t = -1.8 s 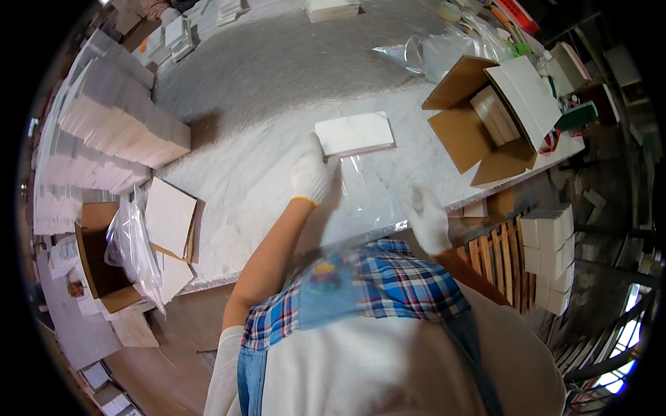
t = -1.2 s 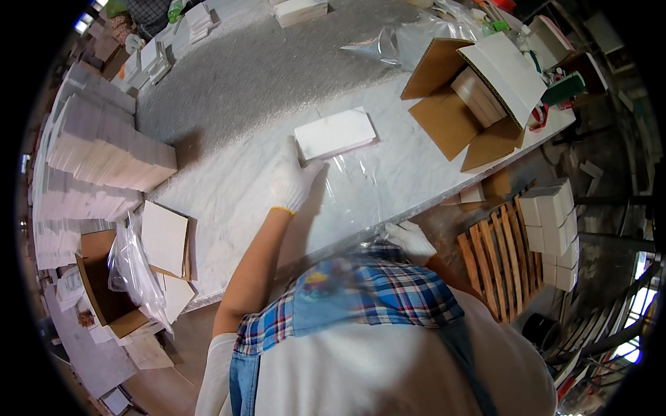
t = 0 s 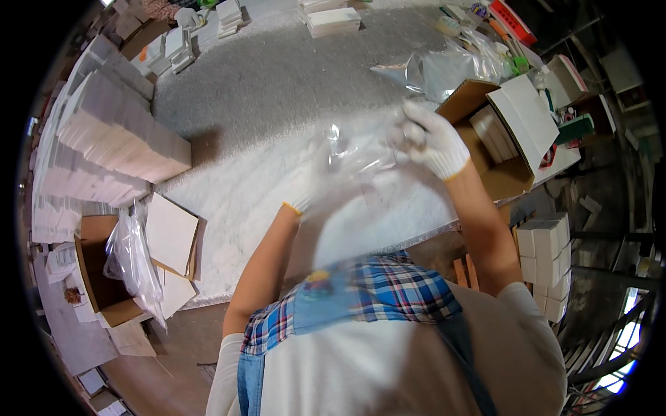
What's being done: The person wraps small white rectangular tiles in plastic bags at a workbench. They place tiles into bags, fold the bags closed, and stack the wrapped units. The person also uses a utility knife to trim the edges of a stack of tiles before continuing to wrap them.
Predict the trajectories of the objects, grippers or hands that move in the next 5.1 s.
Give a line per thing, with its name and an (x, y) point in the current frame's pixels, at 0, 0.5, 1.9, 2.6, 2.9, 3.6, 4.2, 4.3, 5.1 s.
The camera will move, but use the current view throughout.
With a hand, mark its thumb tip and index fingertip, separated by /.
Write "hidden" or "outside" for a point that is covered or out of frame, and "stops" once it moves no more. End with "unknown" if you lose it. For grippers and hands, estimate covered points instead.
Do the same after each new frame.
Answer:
clear plastic sheet: (356, 166) (352, 110) (336, 95) (342, 101) (340, 102) (345, 98) (356, 79) (355, 88) (369, 193)
small bunch of white tiles: (333, 18) (333, 18) (330, 21) (366, 128) (355, 152) stops
left hand: (353, 176)/(335, 139) (332, 128)/(331, 137) (336, 129)/(333, 137) (333, 124)/(330, 134) (334, 122)/(329, 132) (331, 112)/(329, 118) (354, 37)/(357, 41) (362, 47)/(365, 51) (379, 239)/(386, 230)
right hand: (405, 107)/(397, 110) (372, 82)/(377, 80) (342, 32)/(339, 13) (377, 148)/(375, 106) (371, 168)/(364, 132) (372, 128)/(390, 110) (378, 58)/(371, 56) (390, 59)/(382, 58) (396, 154)/(395, 142)

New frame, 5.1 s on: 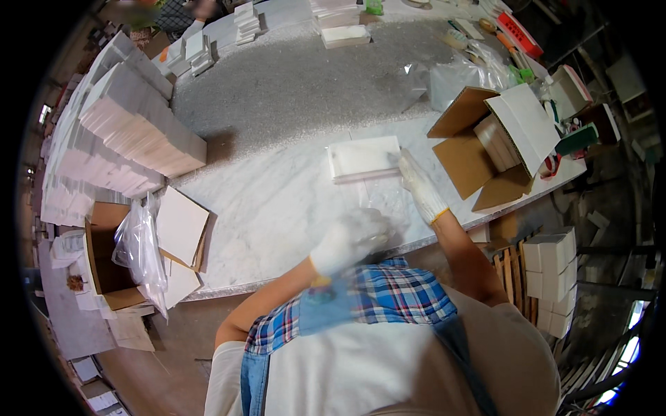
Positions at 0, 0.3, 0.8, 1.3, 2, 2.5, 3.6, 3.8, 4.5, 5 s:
clear plastic sheet: (375, 196) (372, 194) (375, 192) (374, 193) (396, 207) (399, 208) (382, 196) (380, 195) (384, 178) (363, 124)
small bunch of white tiles: (344, 33) (344, 33) (344, 33) (344, 33) (344, 34) (346, 37) (366, 154) stops
left hand: (382, 238)/(389, 229) (381, 240)/(389, 230) (385, 246)/(386, 239) (376, 249)/(379, 247) (385, 228)/(396, 226) (385, 220)/(395, 220) (381, 240)/(376, 243) (382, 241)/(378, 244) (374, 176)/(376, 170) (346, 82)/(345, 90)
right hand: (402, 159)/(402, 149) (391, 171)/(391, 171) (396, 188)/(396, 190) (400, 211)/(409, 212) (359, 48)/(355, 30) (359, 49)/(357, 31) (380, 173)/(373, 130) (387, 162)/(383, 122) (387, 175)/(384, 159) (385, 121)/(384, 120)

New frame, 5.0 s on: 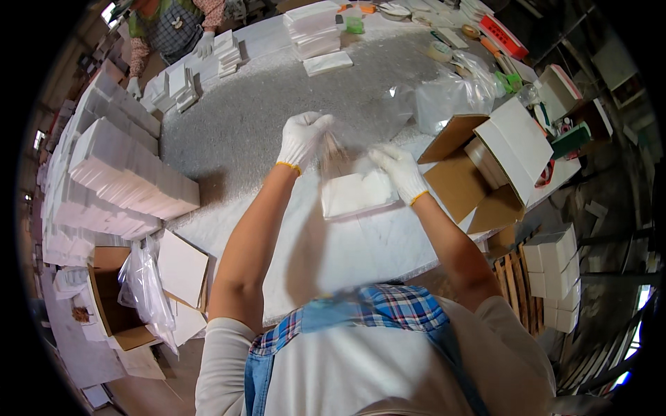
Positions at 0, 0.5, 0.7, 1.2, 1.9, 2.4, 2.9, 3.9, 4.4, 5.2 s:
clear plastic sheet: (351, 159) (356, 179) (357, 182) (359, 182) (358, 181) (354, 163) (354, 170) (361, 200) (361, 204) (368, 194)
small bunch of grey-veined white tiles: (328, 62) (328, 62) (328, 62) (327, 64) (333, 84) (349, 173) (349, 190) (353, 187) (361, 190) (367, 186)
left hand: (330, 118)/(330, 127) (330, 147)/(329, 153) (330, 154)/(330, 159) (334, 157)/(333, 164) (335, 156)/(334, 161) (336, 154)/(334, 160) (334, 151)/(333, 158) (350, 215)/(349, 209) (353, 207)/(350, 176) (344, 196)/(351, 175)
right hand: (372, 154)/(372, 151) (374, 146)/(379, 152) (370, 129)/(376, 128) (341, 67)/(334, 55) (345, 98)/(351, 78) (374, 191)/(356, 152) (379, 203)/(359, 169) (387, 201)/(380, 195) (387, 215)/(379, 206) (390, 207)/(387, 198)

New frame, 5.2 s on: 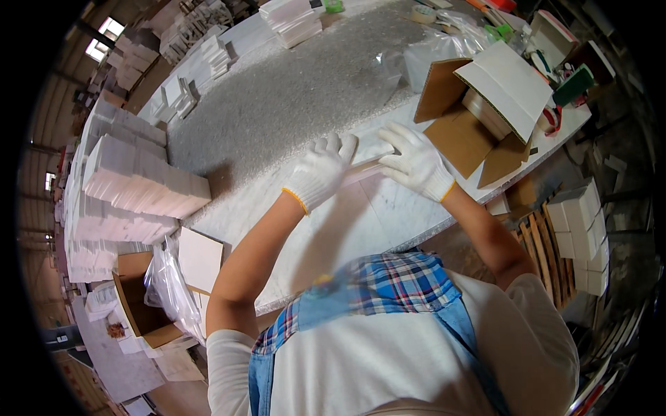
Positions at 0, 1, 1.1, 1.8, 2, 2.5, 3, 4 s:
stack of white tiles: (361, 168) (356, 166) (357, 167) (366, 195) (368, 196) (373, 189) (371, 189) (322, 213)
clear plastic sheet: (364, 157) (355, 161) (356, 163) (358, 187) (361, 189) (372, 182) (380, 189) (318, 211)
left hand: (342, 163)/(344, 142) (344, 157)/(337, 161) (344, 161)/(332, 162) (327, 213)/(310, 182) (302, 195)/(305, 180) (373, 203)/(345, 166) (386, 212)/(367, 160) (281, 204)/(316, 189)
right hand: (388, 167)/(384, 158) (367, 147)/(372, 137) (368, 150)/(375, 136) (402, 184)/(404, 146) (401, 158)/(393, 145) (396, 189)/(393, 148) (395, 211)/(387, 150) (335, 242)/(313, 173)

